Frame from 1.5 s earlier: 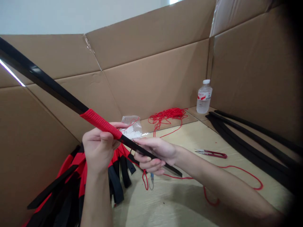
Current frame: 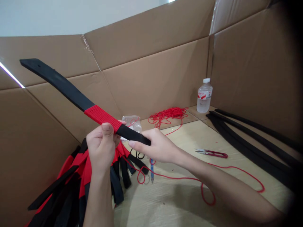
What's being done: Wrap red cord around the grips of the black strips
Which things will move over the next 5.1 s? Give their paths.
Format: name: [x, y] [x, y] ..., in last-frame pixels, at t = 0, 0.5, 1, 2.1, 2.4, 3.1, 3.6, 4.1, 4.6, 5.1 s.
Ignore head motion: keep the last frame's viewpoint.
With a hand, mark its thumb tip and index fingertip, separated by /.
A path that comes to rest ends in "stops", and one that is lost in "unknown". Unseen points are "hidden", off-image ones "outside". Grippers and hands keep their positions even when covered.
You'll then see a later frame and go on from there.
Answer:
black strip with red-wrapped grip: [108, 121] [102, 125] [98, 123] [100, 119] [97, 122] [105, 123] [109, 119] [113, 123] [112, 126] [105, 119]
long red cord: [178, 178] [177, 179] [178, 179] [178, 180] [175, 180] [176, 180] [176, 179] [178, 182] [171, 181] [175, 179]
left hand: [107, 121]/[125, 125] [105, 126]/[124, 133] [107, 118]/[104, 143] [105, 121]/[115, 138] [98, 126]/[122, 123] [112, 124]/[112, 140] [109, 122]/[111, 143] [115, 127]/[106, 147] [111, 130]/[123, 136] [111, 123]/[120, 122]
right hand: [128, 144]/[144, 150] [128, 143]/[145, 158] [129, 144]/[132, 141] [131, 134]/[138, 145] [129, 139]/[143, 155] [123, 156]/[132, 157] [129, 137]/[141, 153] [132, 136]/[148, 151] [128, 159]/[148, 161] [127, 139]/[133, 146]

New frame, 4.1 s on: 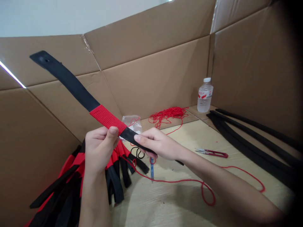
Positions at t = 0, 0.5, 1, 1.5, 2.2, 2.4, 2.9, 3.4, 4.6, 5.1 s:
black strip with red-wrapped grip: [113, 123] [112, 126] [105, 119] [106, 117] [100, 125] [103, 121] [108, 117] [109, 121] [98, 141] [112, 136]
long red cord: [178, 181] [170, 180] [174, 178] [175, 179] [187, 180] [174, 179] [173, 180] [170, 180] [168, 184] [166, 191]
left hand: [115, 126]/[106, 147] [111, 129]/[123, 136] [111, 123]/[120, 122] [112, 121]/[124, 119] [103, 137]/[123, 128] [115, 128]/[118, 124] [109, 122]/[120, 121] [104, 126]/[108, 144] [118, 150]/[120, 139] [130, 141]/[130, 146]
right hand: [132, 136]/[147, 150] [128, 158]/[148, 160] [127, 139]/[133, 145] [131, 133]/[134, 147] [131, 136]/[134, 163] [123, 149]/[130, 140] [128, 139]/[129, 149] [130, 137]/[133, 162] [129, 147]/[142, 169] unknown

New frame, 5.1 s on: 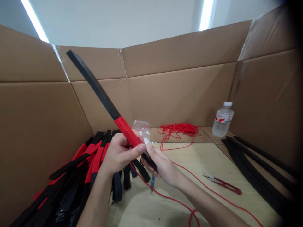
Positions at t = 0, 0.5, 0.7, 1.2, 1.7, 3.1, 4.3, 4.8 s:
black strip with red-wrapped grip: [132, 137] [140, 135] [141, 135] [143, 131] [135, 124] [139, 127] [140, 135] [139, 130]
long red cord: [170, 198] [177, 199] [175, 199] [168, 198] [167, 198] [168, 195] [166, 194] [165, 194]
left hand: [147, 145]/[144, 149] [153, 144]/[146, 147] [155, 145]/[146, 147] [156, 137]/[147, 143] [146, 127]/[143, 135] [153, 134]/[143, 137] [149, 152]/[148, 144] [154, 137]/[148, 140]

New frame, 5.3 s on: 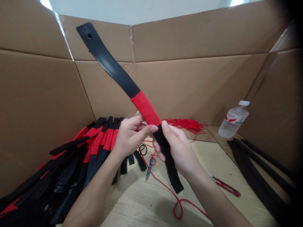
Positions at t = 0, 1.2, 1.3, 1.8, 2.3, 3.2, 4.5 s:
black strip with red-wrapped grip: [149, 113] [152, 113] [151, 113] [163, 111] [174, 106] [151, 117] [149, 117]
long red cord: [166, 186] [164, 186] [165, 187] [164, 188] [166, 185] [177, 186] [174, 188]
left hand: [162, 126]/[156, 128] [165, 129]/[162, 122] [165, 130]/[162, 122] [151, 110]/[165, 122] [163, 121]/[166, 121] [164, 139]/[163, 123] [160, 132]/[159, 127]
right hand: [160, 120]/[152, 136] [157, 119]/[152, 131] [157, 119]/[154, 132] [168, 113]/[161, 130] [182, 108]/[175, 131] [159, 123]/[159, 141] [157, 124]/[156, 140]

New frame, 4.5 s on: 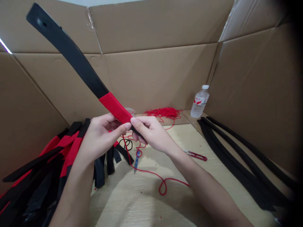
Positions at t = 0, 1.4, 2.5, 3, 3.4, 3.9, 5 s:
black strip with red-wrapped grip: [120, 113] [121, 108] [122, 102] [116, 107] [113, 105] [88, 101] [88, 97]
long red cord: [151, 173] [153, 173] [151, 174] [149, 174] [147, 172] [147, 172] [132, 181]
left hand: [134, 126]/[133, 120] [130, 121]/[132, 120] [126, 117]/[127, 116] [126, 121]/[128, 114] [125, 116]/[124, 116] [108, 106]/[105, 110] [102, 110]/[102, 119]
right hand: [130, 118]/[132, 134] [128, 115]/[128, 139] [134, 111]/[132, 124] [130, 115]/[128, 135] [129, 126]/[128, 117] [152, 122]/[142, 116] [142, 112]/[157, 126]

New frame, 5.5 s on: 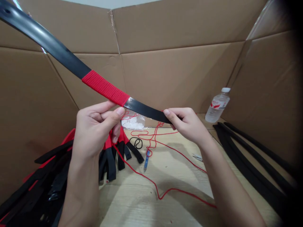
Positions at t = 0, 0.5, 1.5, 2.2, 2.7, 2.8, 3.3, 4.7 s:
black strip with red-wrapped grip: [113, 93] [111, 94] [105, 94] [109, 88] [110, 88] [110, 89] [108, 92] [116, 94]
long red cord: [154, 183] [154, 183] [150, 183] [146, 184] [146, 187] stops
left hand: [125, 109]/[127, 106] [126, 113]/[124, 121] [124, 103]/[119, 113] [125, 104]/[123, 107] [129, 104]/[125, 114] [131, 105]/[127, 114] [131, 105]/[130, 103] [130, 109]/[122, 125]
right hand: [163, 109]/[177, 126] [163, 112]/[177, 129] [155, 123]/[156, 121] [159, 112]/[164, 129] [158, 113]/[162, 131] [158, 113]/[161, 131] [152, 123]/[152, 129] [156, 117]/[168, 133]

